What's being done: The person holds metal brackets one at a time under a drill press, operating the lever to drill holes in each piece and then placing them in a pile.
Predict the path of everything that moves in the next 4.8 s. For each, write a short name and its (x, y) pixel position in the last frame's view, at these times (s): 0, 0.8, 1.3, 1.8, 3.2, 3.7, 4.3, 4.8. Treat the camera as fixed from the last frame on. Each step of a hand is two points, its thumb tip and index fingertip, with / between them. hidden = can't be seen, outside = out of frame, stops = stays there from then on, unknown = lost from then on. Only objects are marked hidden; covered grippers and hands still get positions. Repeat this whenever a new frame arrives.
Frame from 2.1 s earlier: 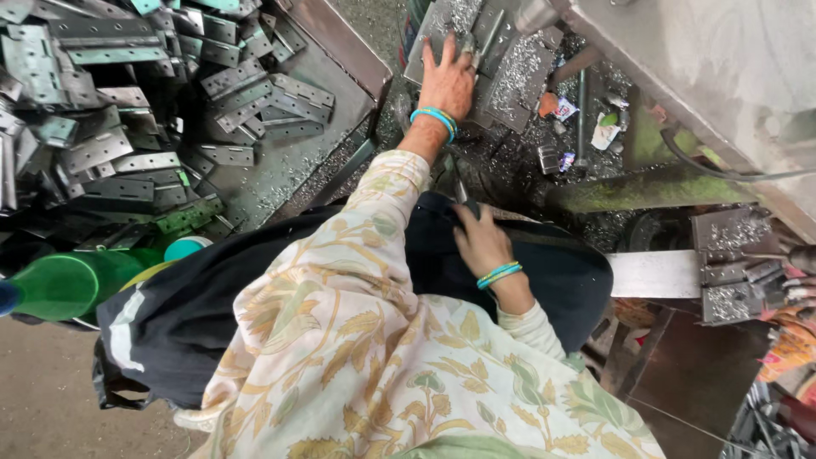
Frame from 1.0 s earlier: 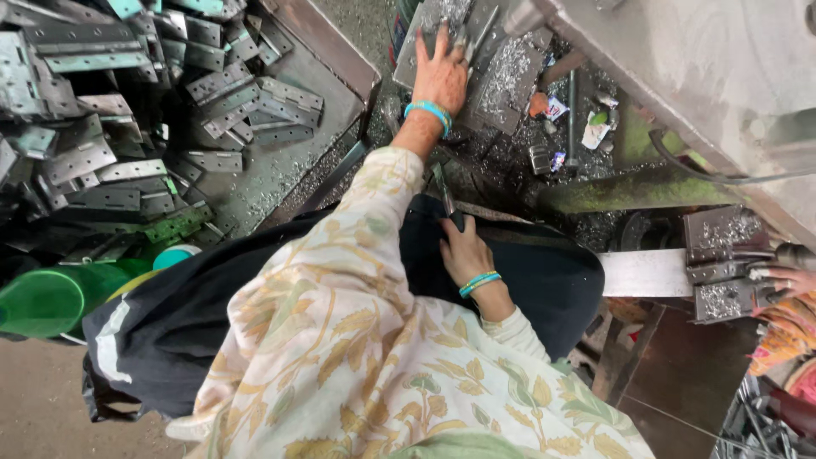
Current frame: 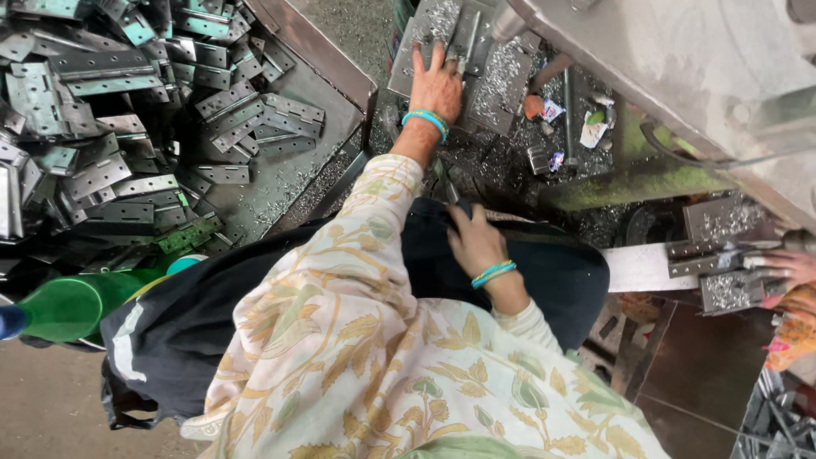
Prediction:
drill press lever with black grip: (460, 208) (466, 213) (469, 210) (460, 207) (450, 229) (456, 210) stops
steel hinge bracket: (469, 42) (442, 119) (490, 93) (448, 85) (461, 50) (464, 38) (468, 32) (468, 32)
left hand: (455, 86)/(454, 67) (431, 127)/(438, 105) (440, 92)/(445, 64) (436, 117)/(437, 96) (449, 81)/(448, 65) (450, 82)/(450, 60) (335, 111)/(329, 84) (281, 112)/(245, 89)
right hand: (450, 233)/(450, 210) (468, 197)/(481, 160) (517, 117)/(532, 100) (455, 181)/(461, 151) (434, 252)/(435, 226) (445, 239)/(447, 215) (445, 231)/(446, 204) (445, 230)/(441, 203)

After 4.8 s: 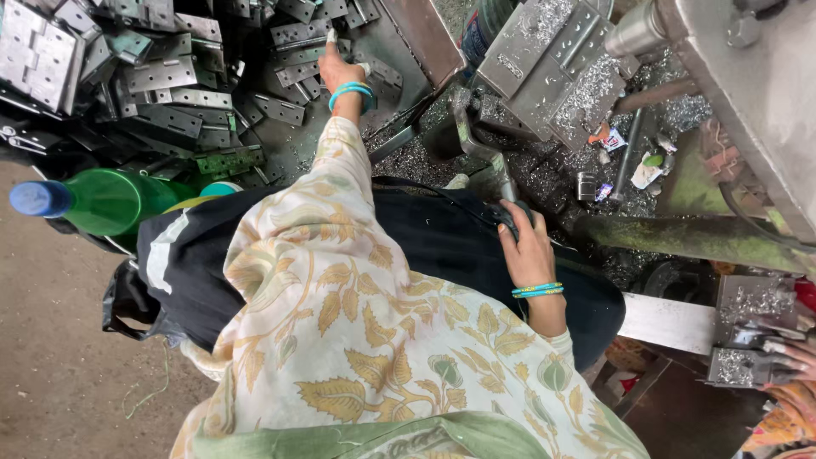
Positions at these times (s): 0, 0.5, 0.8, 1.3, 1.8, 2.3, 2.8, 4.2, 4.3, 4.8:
drill press lever with black grip: (513, 210) (520, 209) (521, 206) (517, 207) (520, 208) (511, 217) (496, 217) (515, 201) (518, 213) (518, 213)
steel hinge bracket: (363, 70) (557, 57) (548, 83) (551, 73) (561, 66) (567, 59) (565, 53) (537, 108) (533, 107) (578, 80)
left hand: (361, 67)/(334, 34) (513, 96)/(564, 73) (514, 127)/(536, 111) (526, 103)/(527, 92) (530, 102)/(536, 85) (536, 85)/(545, 68) (543, 89)/(548, 70) (512, 128)/(518, 113) (524, 121)/(528, 104) (526, 78)/(529, 46)
right hand: (501, 226)/(505, 200) (506, 224)/(513, 198) (510, 223)/(515, 198) (502, 228)/(510, 202) (503, 233)/(509, 207) (493, 234)/(500, 210) (483, 239)/(488, 214) (505, 217)/(520, 187) (529, 198)/(550, 169) (593, 111)/(607, 99)

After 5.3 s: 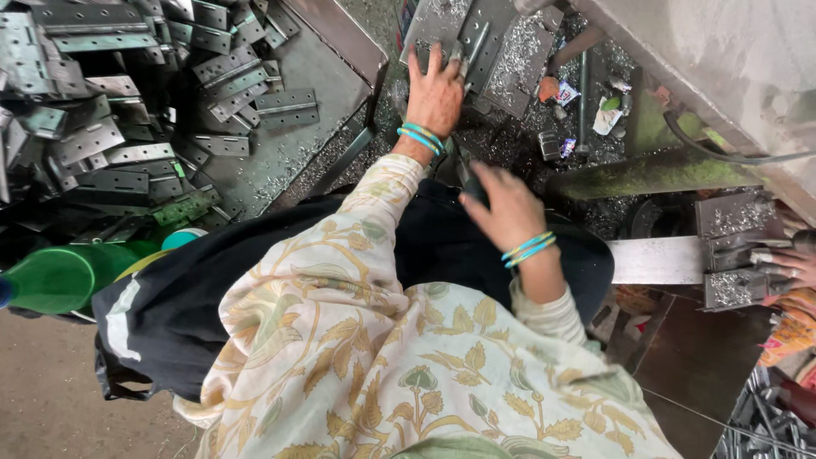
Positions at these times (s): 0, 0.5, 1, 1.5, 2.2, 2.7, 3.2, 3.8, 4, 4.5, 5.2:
drill press lever with black grip: (473, 189) (468, 189) (455, 203) (457, 213) (470, 196) (452, 206) (461, 197) (461, 196) (461, 195) (464, 192) (469, 193)
steel hinge bracket: (474, 51) (474, 50) (474, 38) (483, 42) (486, 24) (482, 16) (489, 3) stops
steel hinge bracket: (287, 108) (287, 108) (287, 108) (287, 108) (287, 108) (287, 108) (273, 106) (350, 37) (443, 45) (477, 68) (485, 34)
left hand: (454, 89)/(459, 63) (459, 89)/(457, 73) (458, 84)/(462, 61) (462, 72)/(464, 51) (467, 53)/(470, 27) (466, 50)/(470, 33) (286, 105)/(286, 83) (344, 57)/(339, 4) (425, 56)/(425, 10) (441, 112)/(444, 88) (455, 81)/(458, 59)
right hand: (465, 200)/(476, 166) (461, 210)/(467, 180) (448, 231)/(450, 202) (442, 244)/(439, 211) (458, 223)/(458, 192) (443, 235)/(444, 204) (447, 218)/(446, 188) (450, 222)/(450, 191) (449, 221)/(452, 192) (455, 214)/(458, 185) (454, 221)/(458, 191)

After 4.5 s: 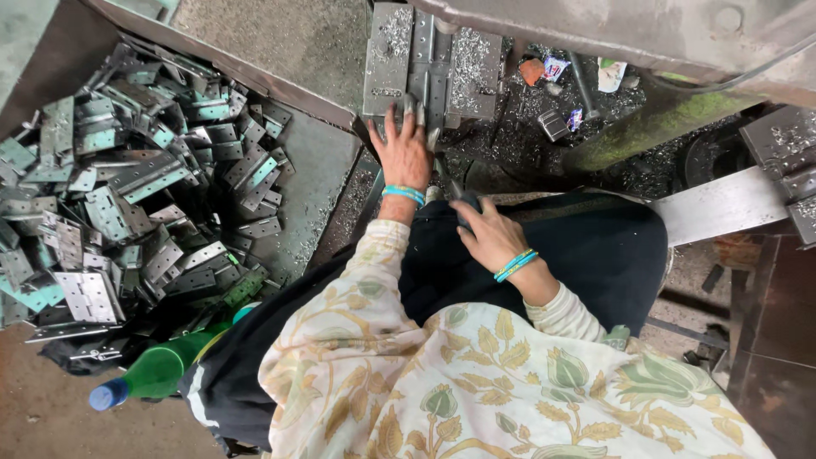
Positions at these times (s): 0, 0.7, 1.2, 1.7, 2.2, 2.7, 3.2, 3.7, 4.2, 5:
drill press lever with black grip: (464, 207) (472, 204) (469, 217) (465, 221) (461, 226) (464, 208) (473, 211) (473, 211) (457, 231) (463, 211)
steel hinge bracket: (426, 99) (424, 68) (427, 60) (423, 55) (420, 54) (419, 118) (442, 131) (418, 97) (417, 83) (425, 63)
left hand: (421, 142)/(418, 121) (425, 111)/(423, 91) (423, 97)/(421, 84) (428, 93)/(425, 77) (432, 85)/(427, 73) (422, 153)/(416, 136) (417, 134)/(412, 125) (418, 126)/(409, 97) (423, 115)/(419, 96) (423, 96)/(421, 82)
right hand: (459, 230)/(453, 203) (465, 236)/(459, 206) (464, 244)/(455, 215) (464, 248)/(453, 218) (462, 252)/(454, 227) (457, 229)/(451, 204) (476, 151)/(487, 114) (443, 133)/(430, 106) (453, 257)/(447, 226) (464, 239)/(453, 211)

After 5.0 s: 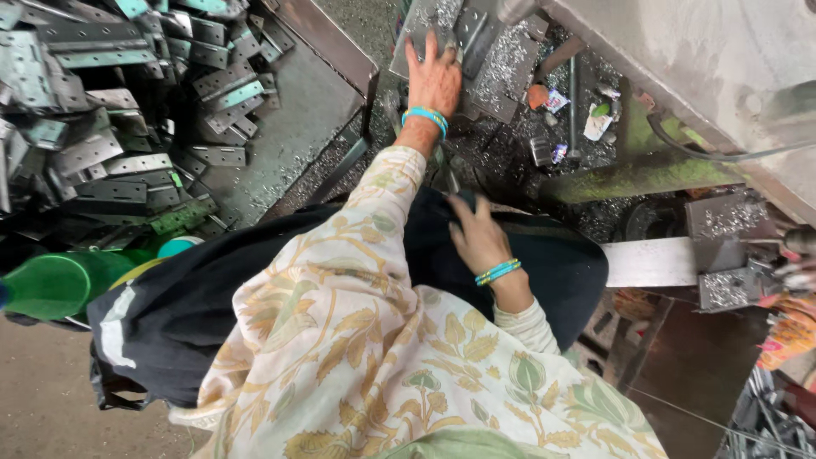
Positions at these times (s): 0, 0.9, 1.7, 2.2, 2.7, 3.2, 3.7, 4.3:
drill press lever with black grip: (462, 200) (446, 221) (468, 198) (467, 198) (465, 197) (468, 196) (469, 188) (464, 195)
steel hinge bracket: (224, 80) (224, 80) (236, 92) (328, 104) (456, 54) (470, 78) (474, 53) (473, 42)
left hand: (452, 74)/(453, 60) (460, 67)/(456, 48) (255, 120)/(238, 95) (320, 98)/(315, 85) (435, 81)/(430, 48) (440, 115)/(446, 94) (447, 103)/(450, 81) (444, 89)/(448, 77)
right hand: (453, 227)/(453, 197) (435, 248)/(432, 219) (458, 218)/(459, 191) (454, 218)/(458, 191) (452, 215)/(454, 190) (455, 213)/(458, 186) (456, 208)/(457, 182) (454, 224)/(456, 197)

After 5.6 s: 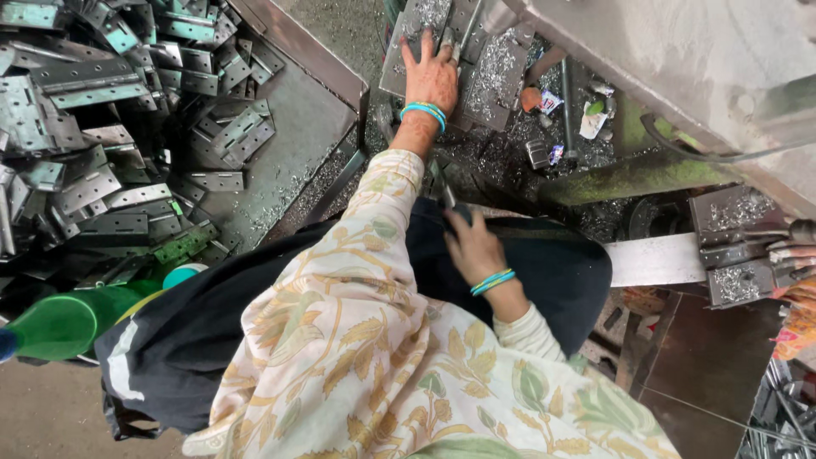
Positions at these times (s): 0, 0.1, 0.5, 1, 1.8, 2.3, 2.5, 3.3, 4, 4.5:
drill press lever with black grip: (456, 213) (444, 227) (461, 202) (457, 195) (469, 188) (460, 183) (458, 199) (448, 225) (453, 219) (453, 220)
steel hinge bracket: (468, 31) (466, 33) (461, 43) (441, 96) (446, 74) (452, 70) (452, 67) (457, 48) (464, 29) (472, 25)
left hand: (453, 71)/(451, 59) (452, 71)/(450, 58) (446, 83)/(443, 73) (424, 127)/(427, 110) (411, 85)/(411, 52) (438, 104)/(435, 98) (440, 102)/(436, 98) (445, 83)/(444, 70) (445, 80)/(446, 66) (453, 62)/(453, 48)
right hand: (448, 240)/(447, 214) (436, 249)/(433, 222) (452, 227)/(452, 200) (450, 218)/(451, 190) (479, 109)/(478, 95) (455, 197)/(458, 161) (446, 226)/(447, 200) (440, 249)/(434, 222) (447, 244)/(444, 216) (440, 251)/(436, 223)

